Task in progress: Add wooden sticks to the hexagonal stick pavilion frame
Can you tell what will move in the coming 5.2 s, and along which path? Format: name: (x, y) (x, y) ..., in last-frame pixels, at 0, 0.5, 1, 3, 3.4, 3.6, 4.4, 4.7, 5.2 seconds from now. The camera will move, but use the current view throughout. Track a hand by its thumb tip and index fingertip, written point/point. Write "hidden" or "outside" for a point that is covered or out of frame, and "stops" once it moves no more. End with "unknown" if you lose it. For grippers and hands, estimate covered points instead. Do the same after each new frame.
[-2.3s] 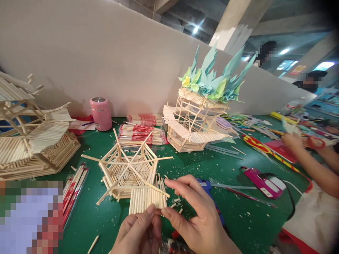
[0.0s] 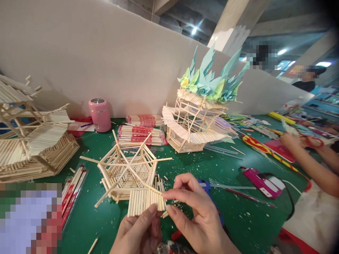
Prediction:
short wooden stick: hidden hidden hidden (179, 192) (169, 190) (172, 185) (167, 184) (170, 187) (166, 184)
left hand: (158, 202)/(159, 220) (150, 213)/(158, 222) outside unknown
right hand: (170, 205)/(161, 198) (195, 194)/(190, 179) (168, 200)/(165, 195) (187, 196)/(186, 210) (177, 195)/(200, 216) (183, 191)/(202, 214) (164, 202)/(162, 195) (172, 193)/(169, 196) (174, 191)/(168, 198)

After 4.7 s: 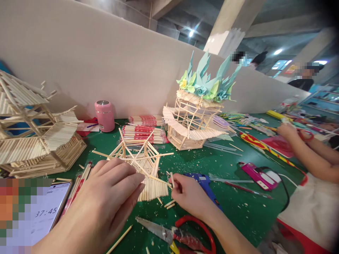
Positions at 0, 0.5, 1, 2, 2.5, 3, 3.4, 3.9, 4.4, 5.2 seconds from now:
short wooden stick: (172, 180) (170, 173) (160, 177) (163, 180) stops
left hand: (137, 184)/(143, 193) (148, 165)/(153, 172) (152, 170)/(153, 182) (151, 172)/(148, 184) stops
right hand: (174, 185)/(172, 188) (177, 178)/(172, 185) (167, 180)/(164, 190) (174, 182)/(166, 186) (180, 180)/(169, 180) (189, 180)/(186, 168) (191, 187)/(194, 169) (174, 190)/(169, 179) stops

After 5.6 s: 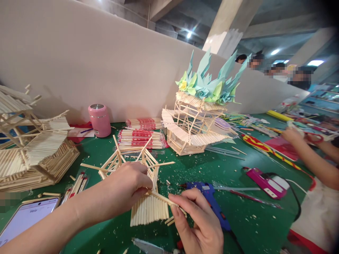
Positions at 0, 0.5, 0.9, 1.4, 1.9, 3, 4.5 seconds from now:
short wooden stick: (163, 199) (163, 198) (163, 199) (164, 199) (162, 198) (161, 198) (149, 160)
left hand: (147, 187)/(143, 202) (148, 187)/(149, 199) (151, 187)/(146, 201) (150, 187)/(148, 202) (149, 186)/(149, 200) (151, 187)/(150, 200) (145, 174)/(147, 177)
right hand: (176, 208)/(169, 196) (176, 208)/(168, 197) (176, 209)/(168, 197) (198, 203)/(196, 188) (212, 228)/(211, 217) (210, 225)/(205, 213) (210, 207)/(216, 217)

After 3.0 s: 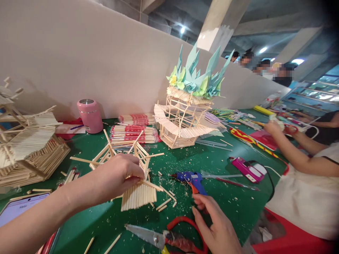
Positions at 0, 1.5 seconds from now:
short wooden stick: (151, 185) (138, 150)
blue hot glue gun: (194, 180) (188, 173)
left hand: (141, 176)/(141, 187) (134, 163)/(136, 166)
right hand: (196, 207)/(192, 197) (194, 189)/(199, 197)

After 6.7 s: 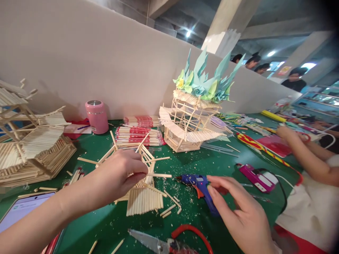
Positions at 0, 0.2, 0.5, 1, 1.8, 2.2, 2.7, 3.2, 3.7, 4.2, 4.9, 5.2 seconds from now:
short wooden stick: (159, 176) (164, 181) (159, 177) (154, 185) (154, 187) (156, 188) (158, 190) stops
left hand: (146, 171)/(147, 183) (149, 174)/(147, 185) (144, 169)/(149, 174) (139, 173)/(145, 180) (136, 180)/(149, 189) (139, 180)/(153, 190) (147, 183)/(153, 191) (150, 181)/(150, 196) (150, 181)/(149, 196) (145, 178)/(152, 184) (148, 181)/(152, 193) (149, 180)/(151, 194)
right hand: (210, 189)/(206, 181) (184, 185)/(177, 176) (174, 182)/(168, 180) (168, 188)/(162, 191) (169, 187)/(164, 197) (169, 189)/(164, 197) (179, 189)/(170, 179) (175, 196)/(171, 196) (176, 198)/(171, 199) (177, 199)/(172, 189) (175, 199)/(168, 194) (174, 200)/(168, 195)

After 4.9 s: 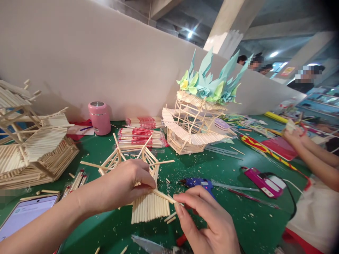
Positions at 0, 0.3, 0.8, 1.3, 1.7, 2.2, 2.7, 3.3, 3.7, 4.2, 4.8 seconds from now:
left hand: (153, 185)/(156, 198) (153, 185)/(156, 200) (143, 174)/(151, 181) (143, 183)/(146, 194) (144, 186)/(149, 197) (143, 186)/(148, 198) (144, 184)/(144, 199) (143, 185)/(144, 198) (142, 186)/(143, 201) (145, 186)/(146, 199) (147, 182)/(137, 190)

